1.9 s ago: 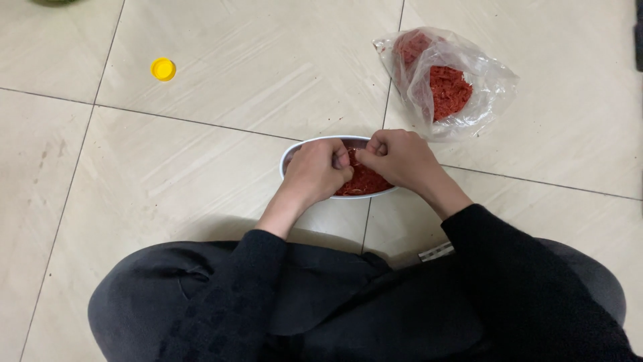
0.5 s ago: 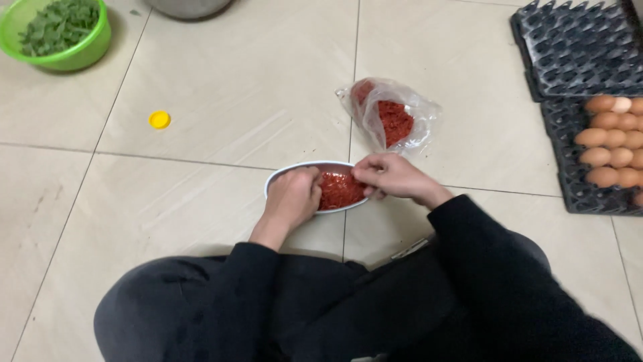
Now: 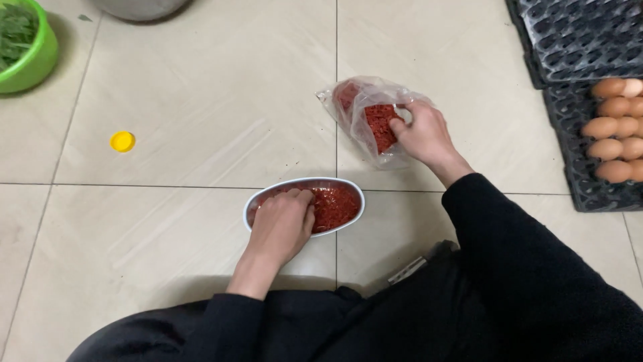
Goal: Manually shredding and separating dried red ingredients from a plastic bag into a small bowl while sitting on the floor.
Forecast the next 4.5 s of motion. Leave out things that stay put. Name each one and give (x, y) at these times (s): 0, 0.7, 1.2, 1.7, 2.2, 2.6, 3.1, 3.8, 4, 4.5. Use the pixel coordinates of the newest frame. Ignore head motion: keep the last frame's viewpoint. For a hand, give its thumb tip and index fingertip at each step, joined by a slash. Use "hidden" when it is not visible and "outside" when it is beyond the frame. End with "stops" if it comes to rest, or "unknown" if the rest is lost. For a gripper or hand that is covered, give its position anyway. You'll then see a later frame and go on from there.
small clump of dried red shreds: (390, 114) (382, 125) (404, 124) (402, 136) (406, 138) (410, 138) (345, 180) (336, 191) (335, 192) (332, 199)
left hand: (310, 211)/(307, 208) (313, 213)/(308, 213) (312, 214)/(306, 215) (311, 217)/(306, 215) (314, 217)/(309, 213) (314, 219)/(309, 212) (324, 183)/(332, 183) (305, 187)/(313, 174) (306, 189)/(313, 173) (315, 191)/(318, 180)
right hand: (393, 125)/(397, 108) (370, 138)/(389, 129) (395, 127)/(400, 128) (409, 123)/(398, 131) (404, 122)/(402, 130) (410, 128)/(400, 130) (340, 165)/(342, 173) (328, 173)/(320, 178) (328, 175)/(318, 181) (318, 181)/(315, 194)

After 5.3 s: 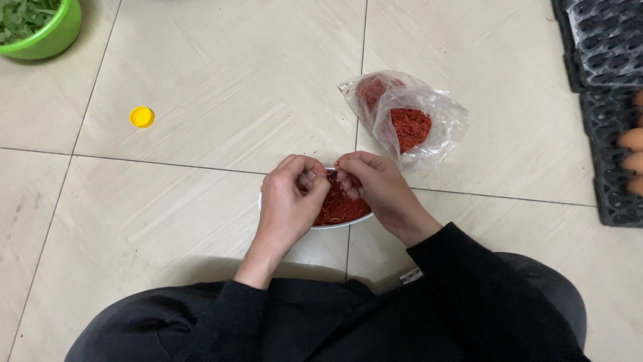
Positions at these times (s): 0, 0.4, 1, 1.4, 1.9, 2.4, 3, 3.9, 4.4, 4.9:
left hand: (319, 178)/(323, 179) (321, 191)/(325, 187) (337, 187)/(339, 174) (326, 177)/(331, 173) (329, 179)/(335, 179) (325, 172)/(327, 168) (322, 172)/(325, 171) (323, 176)/(328, 172) (329, 192)/(331, 191) (322, 174)/(327, 172)
right hand: (340, 163)/(335, 173) (337, 176)/(336, 178) (355, 142)/(333, 154) (340, 158)/(323, 175) (345, 174)/(337, 168) (334, 164)/(333, 176) (333, 166)/(336, 179) (335, 165)/(335, 179) (339, 165)/(337, 172) (332, 176)/(330, 180)

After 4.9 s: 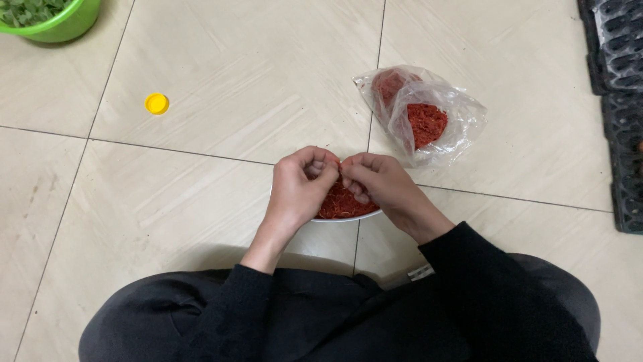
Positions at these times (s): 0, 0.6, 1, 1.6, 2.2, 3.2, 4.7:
left hand: (334, 169)/(339, 168) (333, 172)/(338, 172) (321, 164)/(327, 162) (328, 181)/(334, 180) (331, 176)/(340, 171) (325, 168)/(331, 167) (332, 162)/(342, 159)
right hand: (344, 172)/(342, 176) (345, 168)/(342, 174) (358, 160)/(350, 169) (358, 166)/(351, 173) (376, 135)/(349, 153) (352, 158)/(340, 171) (345, 171)/(341, 174)

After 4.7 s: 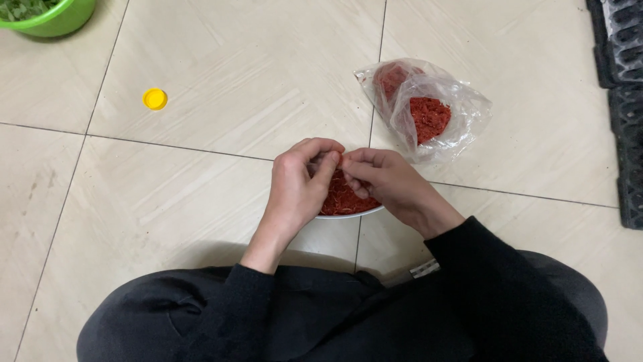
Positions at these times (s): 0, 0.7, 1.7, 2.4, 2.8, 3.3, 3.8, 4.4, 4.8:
small clump of dried red shreds: (362, 183) (342, 156) (340, 162) (339, 165) (336, 162) (341, 163) (343, 166) (351, 162) (345, 172)
left hand: (333, 158)/(343, 154) (333, 159)/(339, 158) (332, 171)/(337, 166) (332, 171)/(334, 169) (328, 164)/(333, 165) (334, 167)/(335, 168) (334, 167)/(336, 166) (313, 159)/(321, 161) (336, 177)/(337, 177)
right hand: (346, 167)/(342, 170) (343, 164)/(344, 165) (345, 173)/(342, 171) (343, 174)/(338, 171) (340, 166)/(341, 162) (346, 163)/(345, 171) (351, 170)/(347, 176) (359, 159)/(353, 173) (355, 167)/(350, 182)

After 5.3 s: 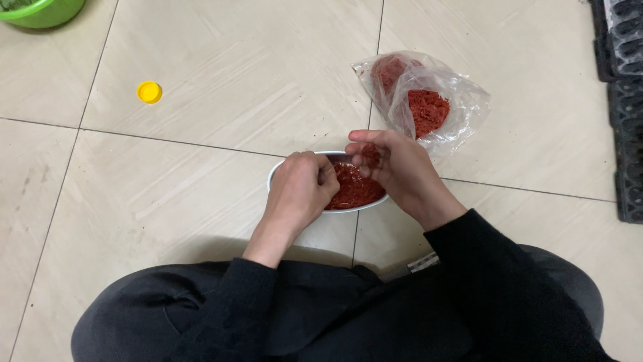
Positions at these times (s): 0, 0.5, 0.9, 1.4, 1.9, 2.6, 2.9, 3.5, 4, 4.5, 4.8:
small clump of dried red shreds: (370, 155) (366, 156) (358, 164) (364, 165) (342, 156) (338, 152) (335, 153) (347, 146) (340, 149) (338, 150) (334, 151)
left hand: (327, 181)/(329, 184) (327, 174)/(338, 172) (339, 170)/(342, 159) (333, 155)/(336, 150) (333, 158)/(336, 155) (331, 156)/(335, 154) (327, 156)/(334, 155) (338, 157)/(347, 156) (332, 153)/(335, 148) (333, 156)/(334, 154) (331, 156)/(336, 155)
right hand: (374, 138)/(350, 136) (368, 136)/(351, 131) (357, 150)/(348, 135) (360, 145)/(341, 146) (346, 153)/(343, 163) (338, 155)/(338, 160) (336, 155)/(334, 159) (350, 146)/(345, 158) (345, 148)/(335, 154) (341, 150)/(332, 154) (337, 152)/(331, 156)

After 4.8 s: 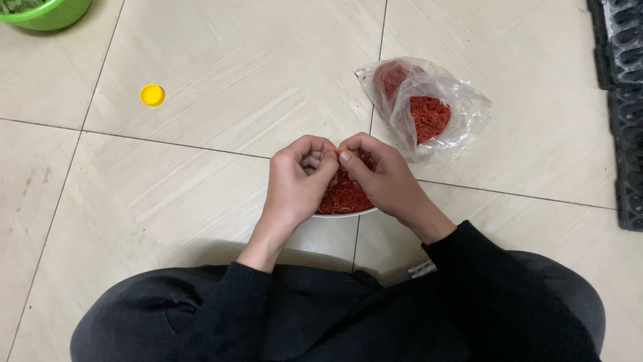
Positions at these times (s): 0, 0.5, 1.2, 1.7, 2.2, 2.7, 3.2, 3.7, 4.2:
small clump of dried red shreds: (337, 153) (339, 156) (350, 161) (333, 151) (333, 152) (339, 163) stops
left hand: (333, 159)/(339, 158) (331, 159)/(335, 157) (342, 166)/(345, 166) (320, 149)/(322, 148) (323, 155)/(325, 151) (328, 163)/(332, 162) (333, 163)/(338, 160) (329, 163)/(337, 158) (335, 164)/(339, 162)
right hand: (340, 154)/(334, 158) (342, 154)/(340, 167) (352, 167)/(349, 172) (357, 165)/(349, 171) (351, 170)/(343, 179) (352, 168)/(344, 175) (343, 158)/(340, 164) (345, 158)/(343, 163) (340, 162)/(340, 165)

